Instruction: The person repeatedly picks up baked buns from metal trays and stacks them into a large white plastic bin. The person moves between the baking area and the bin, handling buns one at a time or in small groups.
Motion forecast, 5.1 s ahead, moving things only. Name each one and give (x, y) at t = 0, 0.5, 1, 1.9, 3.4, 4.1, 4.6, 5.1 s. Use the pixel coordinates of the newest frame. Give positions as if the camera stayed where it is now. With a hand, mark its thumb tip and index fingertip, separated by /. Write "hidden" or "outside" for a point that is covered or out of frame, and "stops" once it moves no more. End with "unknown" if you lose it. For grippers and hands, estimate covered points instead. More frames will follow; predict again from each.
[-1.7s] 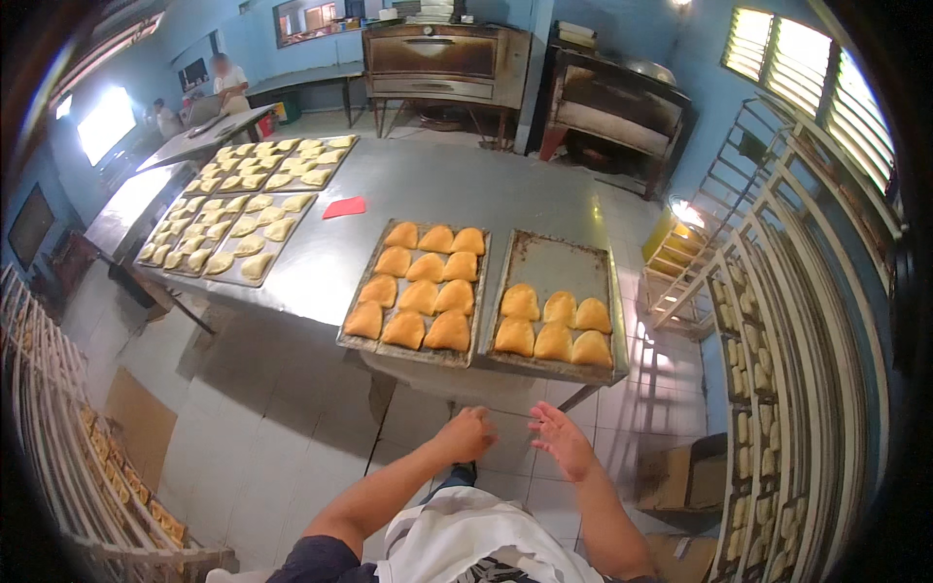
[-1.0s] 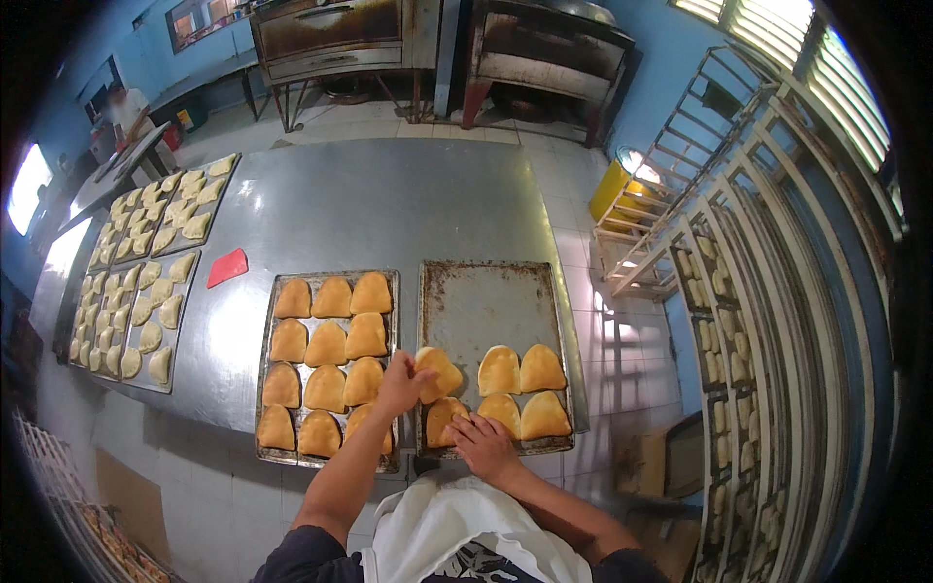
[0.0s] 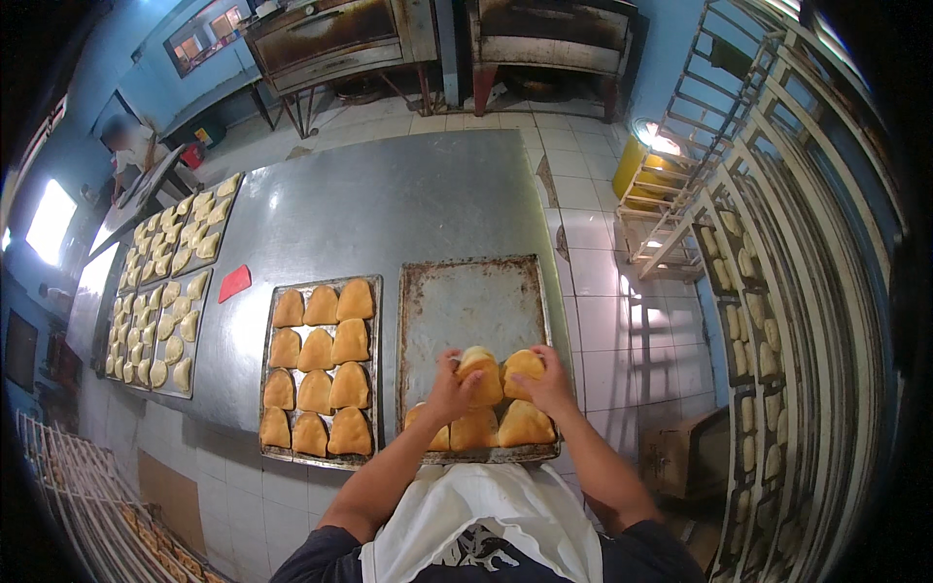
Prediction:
golden baked bun: (480, 376) (451, 365) hidden hidden hidden hidden hidden hidden
golden baked bun: (523, 373) (477, 354) (463, 360) (463, 360) hidden hidden hidden hidden
golden baked bun: (426, 429) (426, 429) (422, 425) (482, 415) (467, 364) hidden hidden hidden
golden baked bun: (525, 424) (525, 424) (525, 424) (538, 406) (567, 364) (477, 349) (441, 447) outside
left hand: (479, 367)/(464, 354) (450, 353)/(437, 348) (424, 424)/(404, 421) (473, 410)/(458, 404) (460, 360)/(454, 357) (459, 335)/(466, 347) (384, 449)/(417, 437) outside
right hand: (519, 371)/(537, 351) (480, 348)/(487, 328) (479, 403)/(479, 379) (530, 416)/(563, 383) (580, 353)/(583, 341) (465, 353)/(481, 337) (439, 472)/(419, 445) outside

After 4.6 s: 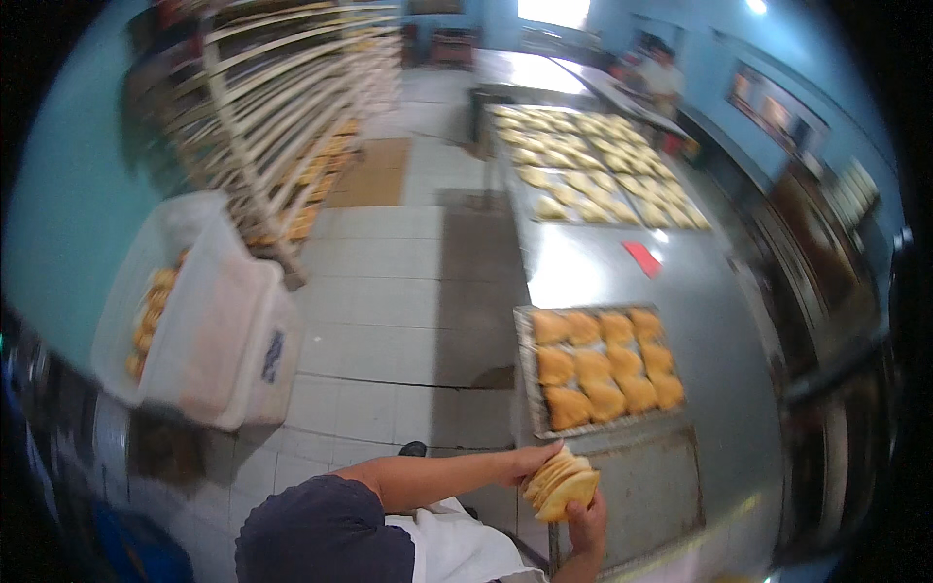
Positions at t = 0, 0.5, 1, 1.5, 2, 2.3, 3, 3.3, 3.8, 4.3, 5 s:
metal baking tray with dark stains: (602, 366) (602, 366) (602, 366) (602, 366) (602, 366) (602, 366) (602, 366) (602, 366) (602, 366) (585, 357) (609, 445)
golden baked bun: (566, 491) (273, 362) (143, 242) (158, 236) (167, 256) (168, 257) hidden hidden hidden hidden hidden
golden baked bun: (548, 326) (548, 326) (548, 326) (548, 326) (548, 326) (548, 326) (548, 326) (548, 326) (548, 326) (636, 322) (670, 398)
golden baked bun: (582, 328) (582, 328) (582, 328) (582, 328) (582, 328) (582, 328) (582, 328) (582, 328) (582, 328) (646, 354) (677, 432)
golden baked bun: (615, 326) (615, 326) (615, 326) (615, 326) (615, 326) (615, 326) (615, 326) (615, 326) (615, 326) (656, 384) (680, 464)
golden baked bun: (601, 321) (601, 321) (601, 321) (601, 321) (601, 321) (601, 321) (601, 321) (601, 321) (601, 321) (600, 321) (636, 403)
golden baked bun: (608, 354) (608, 354) (608, 354) (608, 354) (608, 354) (608, 354) (608, 354) (608, 354) (608, 354) (608, 354) (637, 441)
golden baked bun: (622, 387) (622, 387) (622, 387) (622, 387) (622, 387) (622, 387) (622, 387) (622, 387) (622, 387) (621, 385) (647, 475)
golden baked bun: (568, 321) (568, 321) (568, 321) (568, 321) (568, 321) (568, 321) (568, 321) (568, 321) (568, 321) (566, 321) (600, 405)
golden baked bun: (577, 361) (577, 361) (577, 361) (577, 361) (577, 361) (577, 361) (577, 361) (577, 361) (577, 361) (576, 358) (607, 451)
golden baked bun: (589, 394) (589, 394) (589, 394) (589, 394) (589, 394) (589, 394) (589, 394) (589, 394) (589, 394) (588, 391) (614, 486)
golden baked bun: (535, 320) (535, 320) (535, 320) (535, 320) (535, 320) (535, 320) (535, 320) (535, 320) (535, 320) (534, 319) (561, 405)
golden baked bun: (540, 360) (540, 360) (540, 360) (540, 360) (540, 360) (540, 360) (540, 360) (540, 360) (540, 360) (540, 356) (568, 453)
golden baked bun: (551, 400) (551, 400) (551, 400) (551, 400) (551, 400) (551, 400) (551, 400) (551, 400) (551, 400) (554, 397) (577, 499)
left hand: (561, 443)/(570, 468) (256, 346)/(270, 331) (151, 245)/(147, 228) (155, 230)/(154, 231) (162, 250)/(164, 258) (166, 256)/(165, 263) (202, 249)/(201, 229) (263, 336)/(270, 313) (407, 426)/(410, 413) (519, 360)/(519, 359) (537, 455)/(539, 458)
right hand: (572, 503)/(573, 475) (313, 387)/(326, 345) (161, 263)/(158, 238) (166, 242)/(167, 242) (170, 265)/(184, 258) (169, 267)/(182, 256) (221, 226)/(218, 236) (256, 284)/(250, 283) (475, 480)/(490, 476) (539, 504)/(543, 503) (588, 539)/(594, 539)

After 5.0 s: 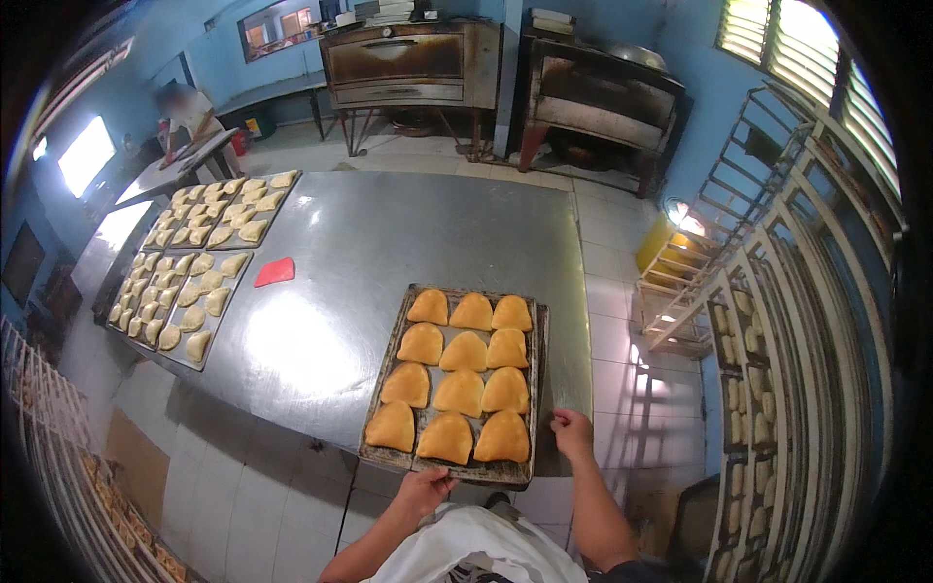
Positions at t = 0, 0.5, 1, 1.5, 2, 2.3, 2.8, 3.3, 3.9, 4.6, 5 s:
golden baked bun: (429, 306) (432, 311) (477, 310) (481, 309) (471, 309) hidden hidden hidden hidden hidden hidden
golden baked bun: (510, 313) (513, 316) (516, 316) (520, 314) (507, 289) (478, 295) (470, 300) (470, 300) (470, 300) hidden hidden
golden baked bun: (420, 344) (434, 348) (434, 348) (434, 348) (434, 348) (434, 348) (433, 344) (447, 342) (480, 354) (469, 285) hidden
golden baked bun: (507, 348) (510, 353) (510, 353) (510, 353) (510, 353) (510, 353) (510, 353) (511, 351) (513, 348) (495, 287) (477, 294)
golden baked bun: (405, 385) (424, 390) stops
golden baked bun: (391, 427) (410, 435) stops
left hand: (438, 467)/(442, 464) (430, 329)/(415, 323) (477, 307)/(462, 294) (486, 311)/(472, 301) (460, 299)/(453, 300) (455, 297)/(453, 315) (443, 335)/(420, 333) (444, 343)/(438, 340) (472, 361)/(459, 349) (465, 281)/(468, 288) (465, 285)/(472, 302)
right hand: (556, 421)/(559, 413) (530, 351)/(542, 335) (511, 321)/(533, 307) (520, 316)/(540, 303) (520, 290)/(527, 284) (491, 293)/(494, 284) (493, 327)/(519, 308) (506, 342)/(532, 328) (506, 352)/(529, 335) (500, 282)/(507, 277) (473, 294)/(484, 298)

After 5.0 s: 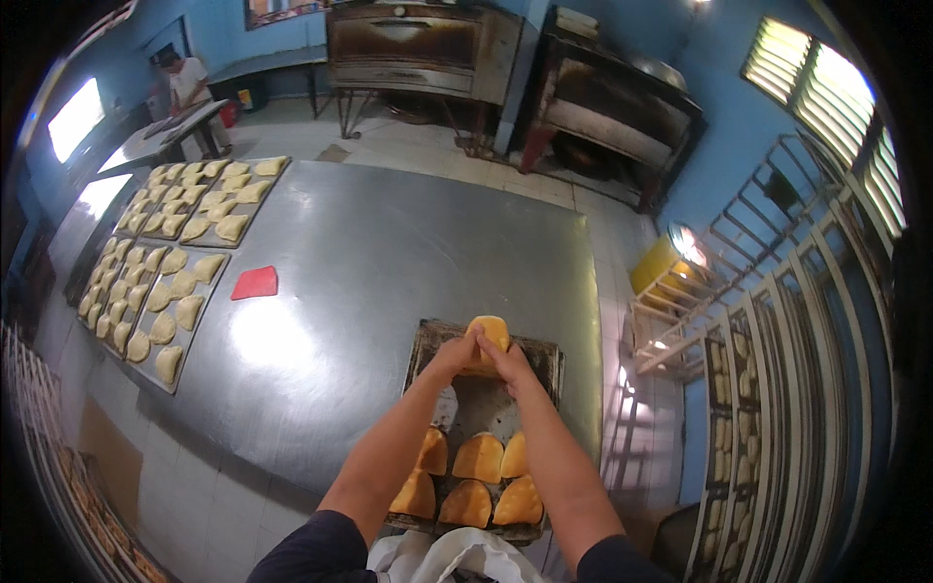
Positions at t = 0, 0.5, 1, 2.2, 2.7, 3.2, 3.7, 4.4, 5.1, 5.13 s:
golden baked bun: (487, 340) (445, 508) outside hidden hidden hidden hidden hidden hidden hidden
left hand: (473, 326)/(475, 340) (397, 467)/(430, 462) outside unknown
right hand: (483, 340)/(492, 341) (467, 504)/(438, 469) outside unknown

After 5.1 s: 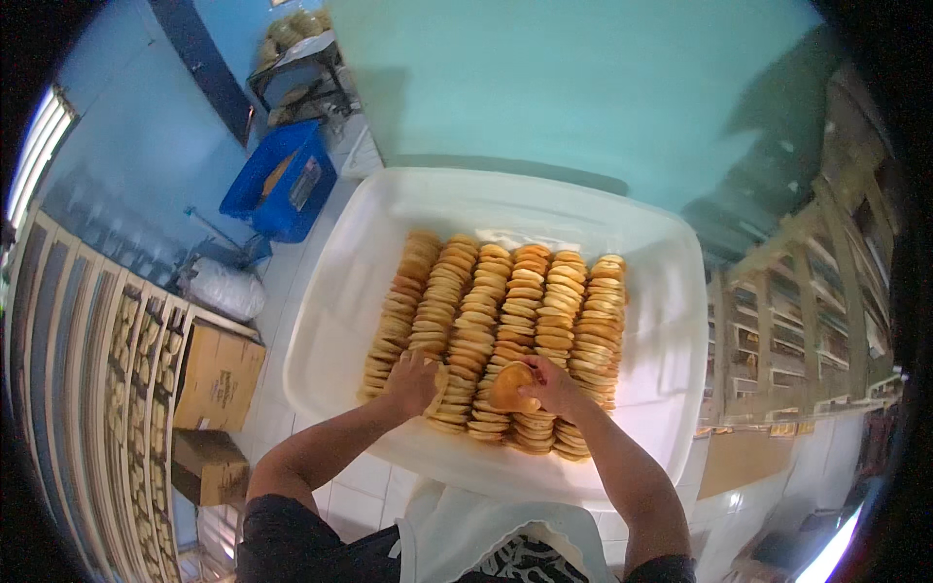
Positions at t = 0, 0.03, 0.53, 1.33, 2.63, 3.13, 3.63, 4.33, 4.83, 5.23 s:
left hand: (430, 385)/(428, 368) (430, 384)/(429, 367) (434, 374)/(433, 355) (534, 349)/(536, 341) (451, 366)/(445, 352) (545, 372)/(563, 361) (494, 463)/(506, 460) (417, 522)/(428, 517) outside outside
right hand: (513, 391)/(519, 362) (515, 391)/(521, 363) (541, 360)/(541, 336) (546, 366)/(553, 330) (556, 351)/(569, 327) (583, 429)/(576, 409) (531, 524)/(528, 488) (393, 539)/(422, 537) outside outside

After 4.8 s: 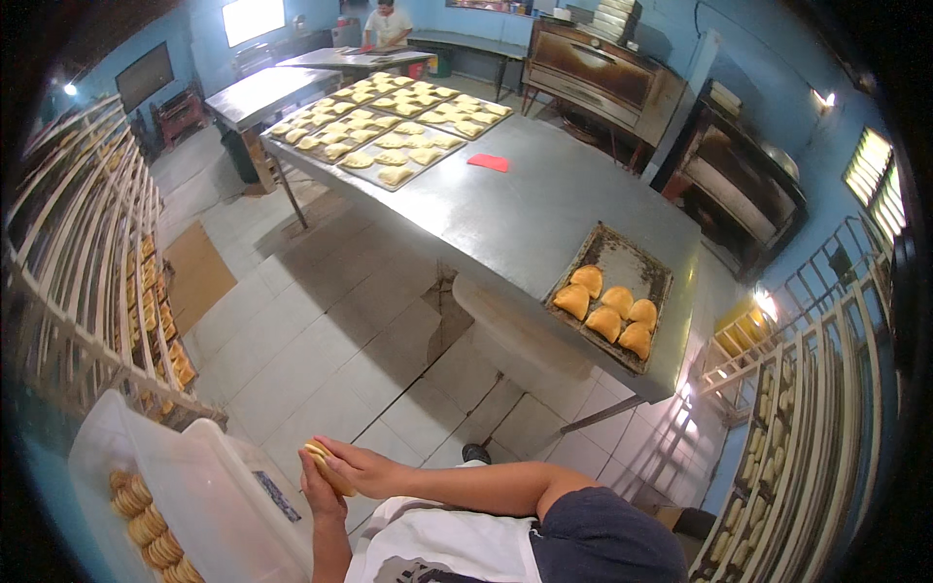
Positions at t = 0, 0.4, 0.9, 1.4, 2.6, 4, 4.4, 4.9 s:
golden baked bun: (571, 300) (584, 282) (588, 271) (580, 290) (115, 566) hidden hidden hidden
left hand: (298, 453)/(320, 447) (365, 403)/(399, 405) (373, 408)/(401, 405) (375, 413)/(395, 396) (179, 557)/(170, 548) outside (252, 510)/(241, 501) (585, 334)/(580, 322)
right hand: (326, 462)/(314, 444) (541, 318)/(557, 292) (577, 295)/(577, 282) (589, 293)/(583, 281) (177, 531)/(144, 510) (294, 432)/(295, 422) (522, 394)/(531, 374) (622, 305)/(636, 292)

